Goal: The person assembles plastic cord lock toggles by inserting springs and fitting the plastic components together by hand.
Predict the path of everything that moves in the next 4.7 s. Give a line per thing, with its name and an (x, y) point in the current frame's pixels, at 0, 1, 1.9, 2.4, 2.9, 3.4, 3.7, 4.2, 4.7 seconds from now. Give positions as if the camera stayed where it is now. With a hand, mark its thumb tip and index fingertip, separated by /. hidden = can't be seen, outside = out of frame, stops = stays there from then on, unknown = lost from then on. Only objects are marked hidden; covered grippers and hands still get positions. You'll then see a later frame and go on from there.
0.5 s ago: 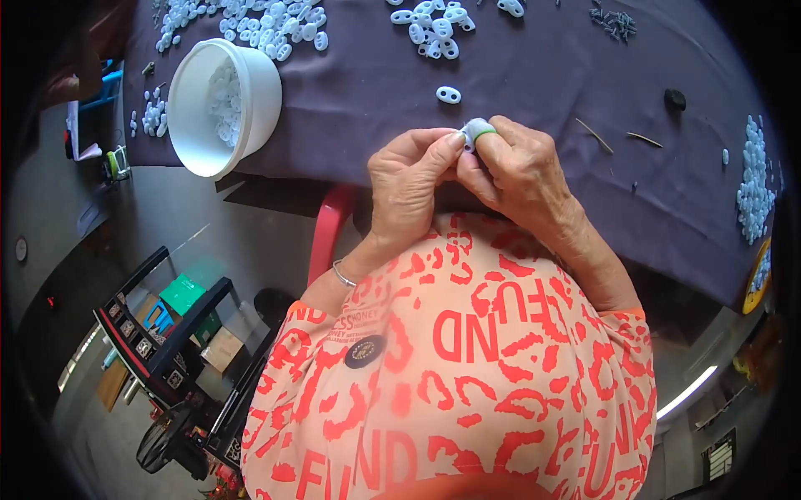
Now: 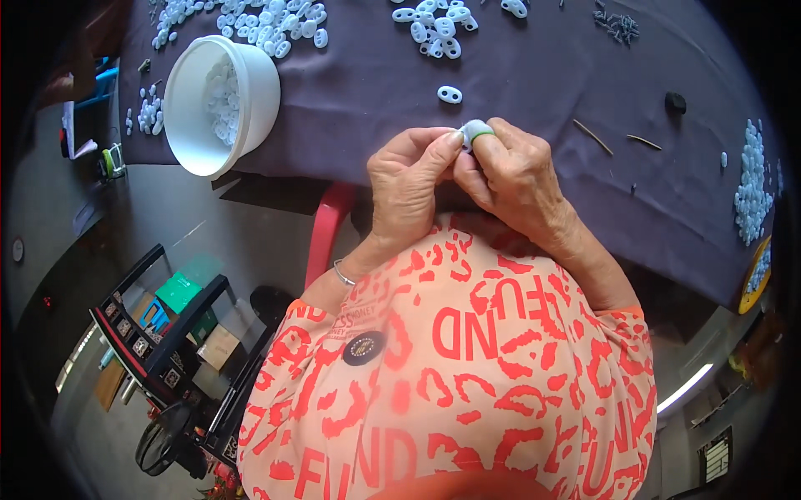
white oval cord lock housing: (459, 135) (460, 135) (458, 132) (460, 131) (467, 131) (449, 124) (450, 120) (446, 106) hidden
white cord lock plunger with spring: (467, 142) (469, 141) (465, 139) (467, 139) (467, 140) (493, 112) (498, 110) (483, 119) (490, 119)
left hand: (448, 134)/(455, 134) (450, 135)/(456, 133) (446, 129)/(453, 129) (448, 133)/(454, 131) (447, 130)/(456, 131) (444, 123)/(450, 123) (441, 115)/(436, 105) (468, 129)/(463, 122) (472, 130)/(470, 128)
right hand: (468, 153)/(485, 157) (468, 153)/(486, 152) (464, 147)/(481, 150) (465, 147)/(483, 148) (476, 143)/(478, 136) (497, 110)/(495, 117) (508, 107)/(504, 112) (493, 122)/(486, 124) (496, 123)/(489, 127)

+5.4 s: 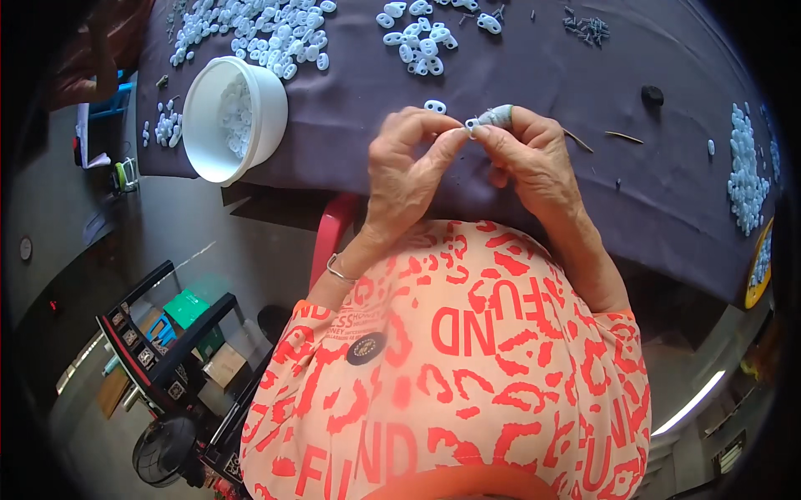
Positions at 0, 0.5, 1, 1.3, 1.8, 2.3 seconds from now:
white oval cord lock housing: hidden (435, 122) (462, 117) (459, 123) (452, 137) (453, 151)
white cord lock plunger with spring: (472, 125) (482, 126) (490, 125) (503, 123) (489, 135) (481, 141)
left hand: (454, 135)/(447, 127) (427, 133)/(411, 121) (438, 124)/(431, 115) (459, 128)/(461, 109) (437, 136)/(446, 127) (438, 146)/(445, 138)
right hand: (479, 129)/(476, 133) (486, 129)/(485, 135) (493, 128)/(491, 134) (507, 126)/(503, 130) (499, 142)/(497, 144) (488, 144)/(486, 146)

